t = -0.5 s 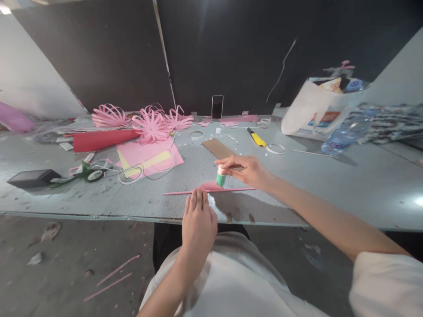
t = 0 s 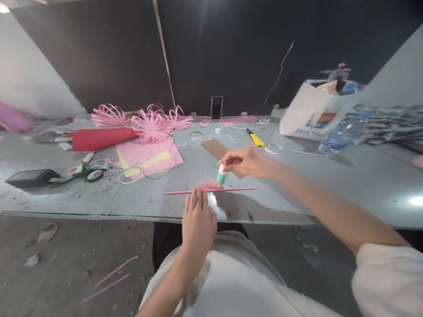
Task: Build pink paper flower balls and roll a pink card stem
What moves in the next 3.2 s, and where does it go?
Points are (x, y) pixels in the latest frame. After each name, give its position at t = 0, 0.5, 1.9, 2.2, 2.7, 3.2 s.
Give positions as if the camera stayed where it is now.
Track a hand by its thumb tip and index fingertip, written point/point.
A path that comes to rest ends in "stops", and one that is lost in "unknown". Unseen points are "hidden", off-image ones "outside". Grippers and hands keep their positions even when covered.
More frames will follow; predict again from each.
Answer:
small white and green glue bottle: (222, 175) hidden (220, 157) (221, 160) (220, 160) (219, 163)
left hand: (206, 206)/(205, 190) (206, 206)/(205, 190) (222, 159)/(220, 160) (223, 161)/(220, 161) (223, 161)/(221, 161) (219, 165)/(218, 164)

